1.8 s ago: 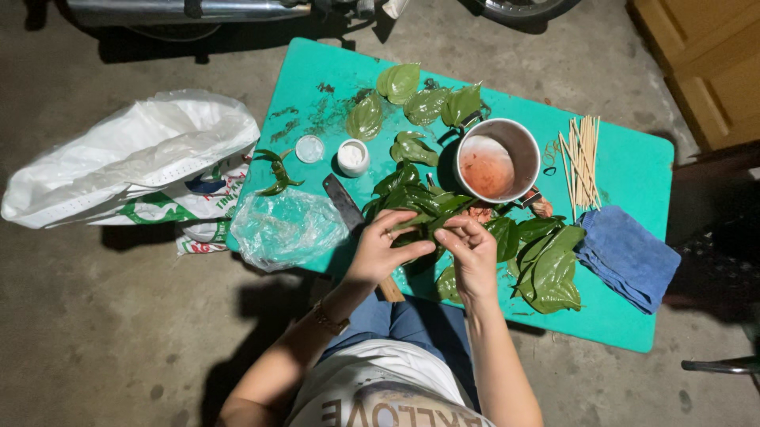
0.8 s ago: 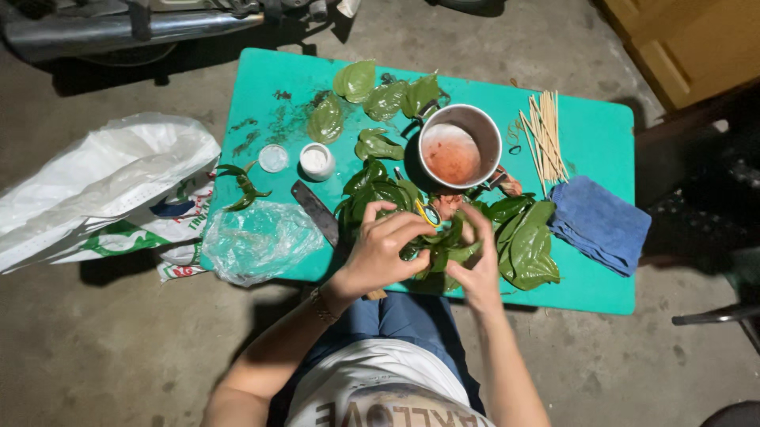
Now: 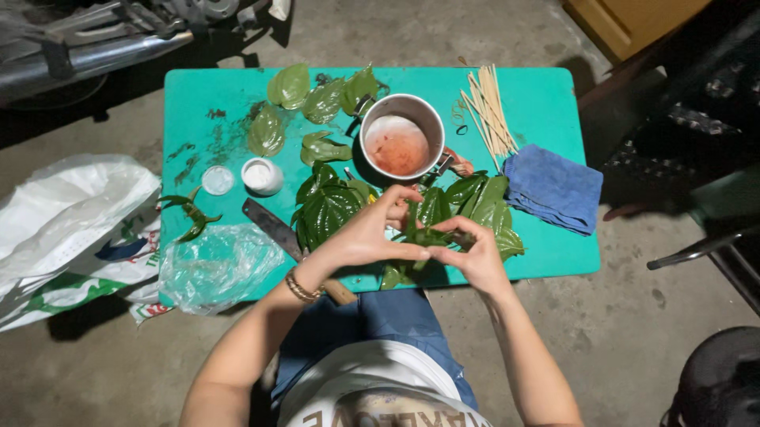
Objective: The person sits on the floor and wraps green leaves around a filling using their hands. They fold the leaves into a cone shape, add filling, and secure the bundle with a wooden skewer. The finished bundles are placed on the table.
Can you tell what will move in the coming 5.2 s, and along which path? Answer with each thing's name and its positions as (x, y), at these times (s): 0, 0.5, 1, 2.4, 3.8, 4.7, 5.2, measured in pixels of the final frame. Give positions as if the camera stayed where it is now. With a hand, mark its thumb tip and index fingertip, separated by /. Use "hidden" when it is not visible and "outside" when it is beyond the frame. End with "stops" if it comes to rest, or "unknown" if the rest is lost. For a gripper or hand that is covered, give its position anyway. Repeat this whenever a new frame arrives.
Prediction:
large folded leaf bundle: (427, 235) (458, 234) (515, 258) (477, 249) (439, 288) (436, 254) (428, 254)
left hand: (422, 258)/(417, 200) (432, 253)/(438, 211) (464, 114)/(464, 115) (486, 222)/(484, 217) (429, 279)/(463, 252) (399, 266)/(406, 270) (436, 260)/(439, 247)
right hand: (432, 252)/(434, 232) (479, 239)/(480, 225) (535, 267)/(543, 255) (498, 255)/(494, 206) (455, 297)/(459, 272) (453, 247)/(462, 247) (446, 254)/(457, 254)

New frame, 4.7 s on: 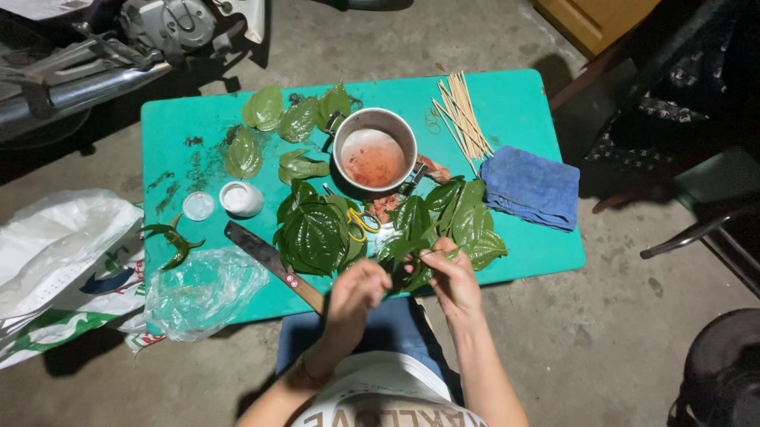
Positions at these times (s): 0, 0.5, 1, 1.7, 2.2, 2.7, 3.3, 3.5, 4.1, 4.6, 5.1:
large folded leaf bundle: (410, 263) (402, 264) (388, 263) (385, 259) (385, 254) (386, 263) (387, 261) (385, 263) (396, 255) (392, 249) (392, 261)
left hand: (373, 279)/(381, 283) (410, 270)/(411, 257) (397, 266)/(399, 263) (386, 260)/(392, 251) (382, 263)/(389, 256) (372, 263)/(361, 225) (341, 260)/(338, 254) (352, 267)/(349, 259) (345, 264)/(346, 251) (308, 255)/(313, 260) (354, 279)/(360, 233)
right hand: (426, 254)/(435, 254) (420, 262)/(431, 261) (420, 276)/(425, 274) (403, 264)/(400, 249) (396, 259)/(396, 242) (400, 254)/(396, 240) (400, 258)/(387, 243) (395, 260)/(380, 245) (402, 250)/(388, 233) (399, 249)/(390, 230) (407, 262)/(397, 236)

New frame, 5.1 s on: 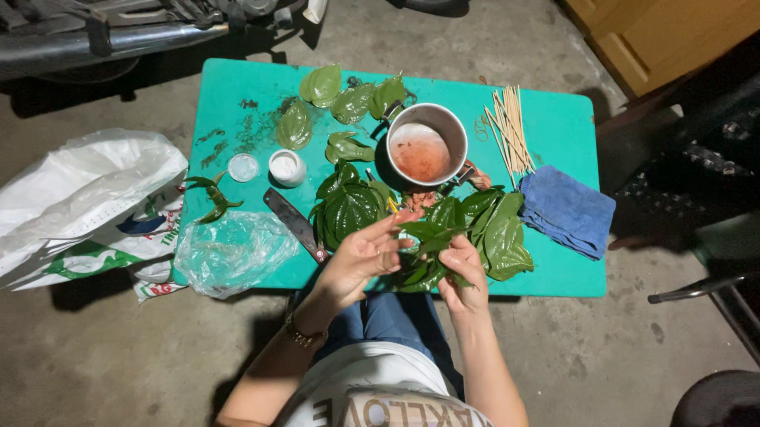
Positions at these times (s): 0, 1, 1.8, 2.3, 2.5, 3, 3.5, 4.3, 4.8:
large folded leaf bundle: (429, 251) (404, 276) (400, 273) (388, 269) (383, 268) (377, 253) (305, 247) (195, 275) (187, 270)
left hand: (397, 259)/(406, 218) (389, 304)/(406, 229) (404, 303)/(408, 251) (388, 294)/(386, 255) (385, 295)/(378, 257) (356, 269)/(364, 242) (254, 272)/(287, 206) (184, 285)/(195, 277) (174, 278)/(174, 276)
right hand: (444, 256)/(437, 229) (417, 278)/(412, 262) (384, 291)/(391, 266) (378, 289)/(376, 266) (374, 289)/(371, 265) (363, 274)/(363, 250) (316, 259)/(313, 236) (248, 256)/(246, 259) (188, 206)/(204, 190)

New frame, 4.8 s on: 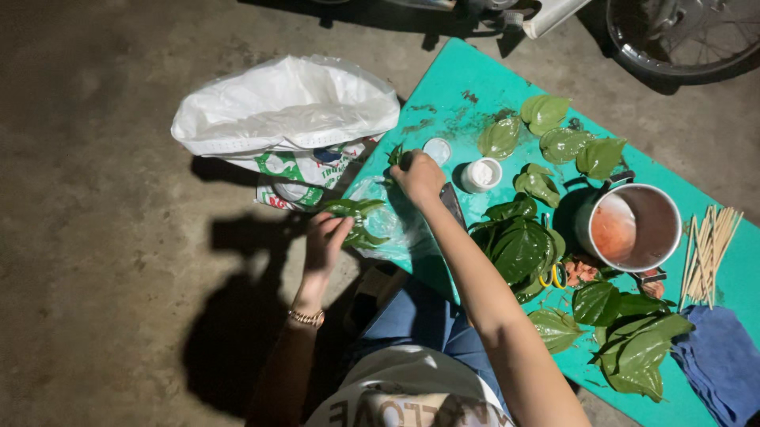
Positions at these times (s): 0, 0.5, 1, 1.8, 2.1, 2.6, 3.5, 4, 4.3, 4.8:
large folded leaf bundle: (353, 221) (375, 218) (392, 209) stops
small folded leaf bundle: (398, 160) (409, 230) (417, 227) stops
clear plastic bag: (386, 219) (386, 219) (404, 224) (415, 219) stops
left hand: (350, 226)/(347, 223) (370, 218)/(361, 215) (370, 203)/(366, 197) (470, 229)/(471, 207) (663, 248)/(673, 243) (613, 244)/(623, 230) (649, 169)/(666, 207) (638, 242)/(621, 229) (618, 194)/(617, 177) (489, 159)/(460, 155)
right hand: (391, 169)/(409, 161) (411, 231)/(428, 225) (452, 213)/(460, 203) (638, 247)/(635, 242) (615, 245)/(619, 240) (638, 247)/(641, 235) (738, 232)/(694, 219) (632, 244)/(626, 234) (674, 240)/(681, 222) outside

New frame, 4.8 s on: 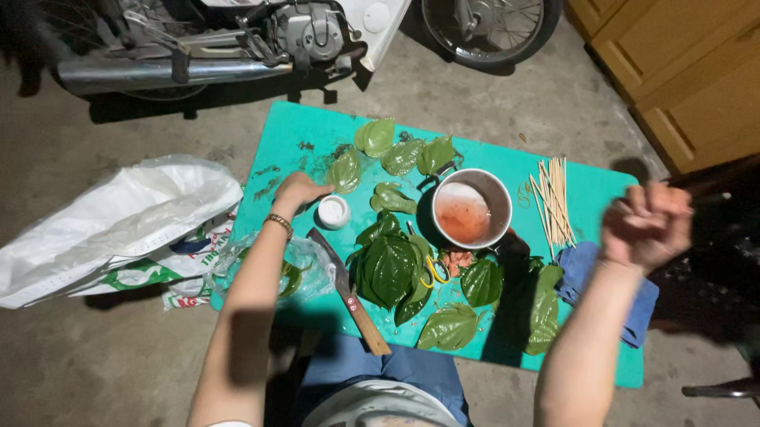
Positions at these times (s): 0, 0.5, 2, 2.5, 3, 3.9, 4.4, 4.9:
light green betel leaf: (344, 171) (344, 171) (398, 255) (386, 254) (381, 253) (380, 249) (378, 249) (382, 254)
left hand: (332, 190)/(309, 194) (341, 190)/(318, 183) (385, 273)/(394, 275) (377, 271)/(383, 267) (371, 271)/(376, 265) (370, 269)/(372, 262) (370, 271)/(375, 258) (379, 274)/(386, 260)
right hand: (688, 211)/(670, 217) (510, 200)/(516, 181) (404, 282)/(409, 280) (381, 290)/(391, 284) (380, 285)/(390, 280) (375, 288)/(378, 273) (386, 290)/(381, 275) (388, 299)/(386, 289)

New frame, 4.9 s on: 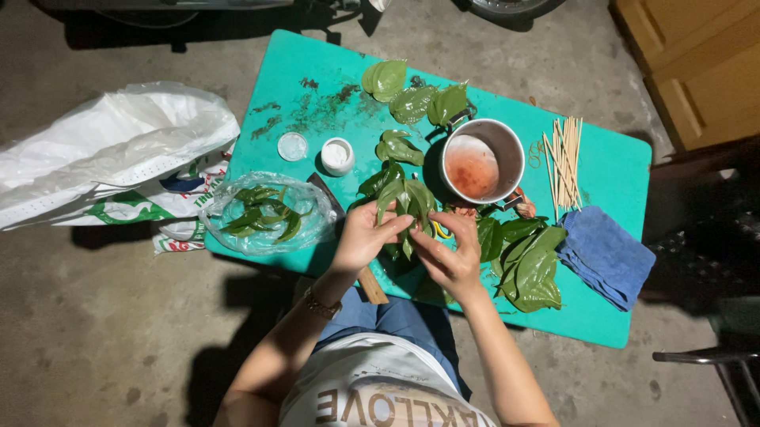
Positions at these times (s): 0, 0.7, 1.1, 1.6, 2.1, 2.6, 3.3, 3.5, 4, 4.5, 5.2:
light green betel leaf: (404, 202) (415, 200) (417, 197) (414, 199) (417, 197) (424, 199) (425, 200) (427, 201) (427, 205) (423, 200) (415, 198)
left hand: (405, 218)/(412, 205) (417, 220)/(421, 204) (409, 215)/(420, 205) (409, 219)/(414, 209) (406, 217)/(412, 205) (416, 226)/(416, 203) (416, 218)/(419, 207) (414, 216)/(422, 209) (423, 223)/(429, 208) (420, 212)/(424, 199) (412, 210)/(406, 198)
right hand: (415, 243)/(415, 231) (423, 238)/(426, 229) (421, 229)/(427, 225) (423, 223)/(429, 215) (426, 219)/(430, 212) (429, 216)/(423, 205) (432, 217)/(431, 206) (435, 217)/(434, 206) (438, 218)/(438, 213) (450, 213)/(452, 204) (430, 217)/(433, 212)

